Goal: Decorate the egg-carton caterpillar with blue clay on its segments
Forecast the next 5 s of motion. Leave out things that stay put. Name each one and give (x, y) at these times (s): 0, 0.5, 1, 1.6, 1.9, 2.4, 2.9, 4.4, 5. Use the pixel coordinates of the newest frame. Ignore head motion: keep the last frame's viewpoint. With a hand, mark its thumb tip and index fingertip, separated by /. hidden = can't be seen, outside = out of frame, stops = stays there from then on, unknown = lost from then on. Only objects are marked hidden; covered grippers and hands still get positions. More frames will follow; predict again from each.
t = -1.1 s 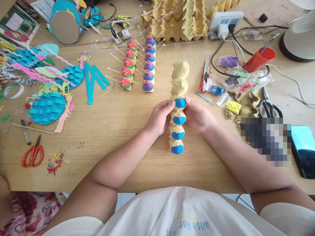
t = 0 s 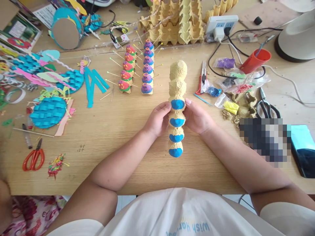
right hand: (182, 94)/(178, 106) (181, 96)/(178, 106) (182, 95)/(178, 105) (180, 101)/(183, 109) (177, 104)/(181, 107) (178, 102)/(183, 107) (178, 105)/(182, 108) (179, 105)/(182, 107) (181, 102)/(182, 106)

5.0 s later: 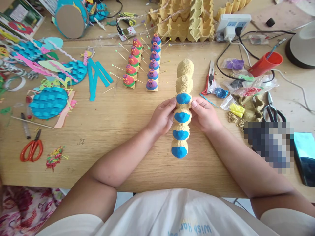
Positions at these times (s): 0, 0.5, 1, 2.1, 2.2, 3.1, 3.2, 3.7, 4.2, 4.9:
left hand: (178, 93)/(179, 103) (185, 100)/(180, 102) (185, 102)/(182, 106) (185, 102)/(183, 105) (184, 101)/(182, 105) (187, 102)/(184, 102) (187, 102)/(183, 102) (185, 101)/(184, 104) (186, 102)/(181, 106) (182, 99)/(179, 106)

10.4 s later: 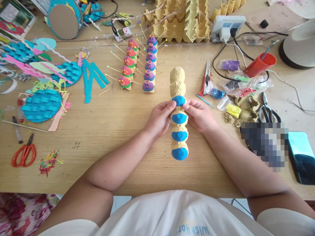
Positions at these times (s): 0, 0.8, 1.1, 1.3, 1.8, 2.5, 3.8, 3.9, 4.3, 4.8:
left hand: (179, 97)/(173, 109) (181, 99)/(176, 106) (179, 93)/(175, 106) (179, 93)/(173, 107) (179, 93)/(174, 107) (178, 94)/(174, 106) (179, 98)/(175, 108) (177, 96)/(174, 107) (177, 90)/(174, 107) (179, 95)/(174, 109)

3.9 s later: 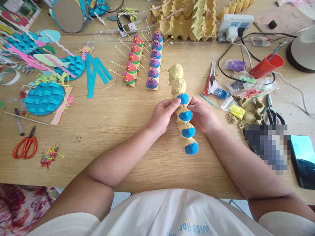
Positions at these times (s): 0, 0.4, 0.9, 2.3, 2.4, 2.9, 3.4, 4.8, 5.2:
left hand: (182, 94)/(178, 105) (182, 88)/(178, 106) (184, 93)/(178, 107) (188, 101)/(181, 107) (188, 101)/(181, 107) (184, 97)/(180, 105) (186, 98)/(181, 106) (185, 100)/(180, 108) (183, 94)/(182, 107)
right hand: (185, 105)/(186, 105) (185, 103)/(187, 105) (186, 103)/(187, 107) (186, 101)/(190, 108) (186, 101)/(190, 108) (191, 100)/(187, 106) (192, 100)/(188, 106) (187, 102)/(187, 111) (190, 101)/(188, 109)

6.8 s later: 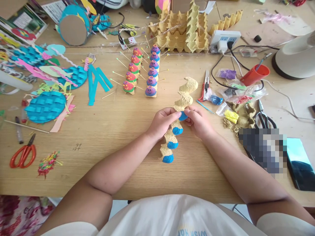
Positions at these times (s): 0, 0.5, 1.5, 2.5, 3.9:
left hand: (187, 111)/(175, 119) (188, 113)/(175, 120) (187, 111)/(180, 119) (184, 111)/(178, 117) (183, 104)/(178, 110)
right hand: (180, 109)/(188, 117) (181, 111)/(189, 118) (180, 109)/(190, 117) (180, 110)/(192, 116) (186, 104)/(188, 112)

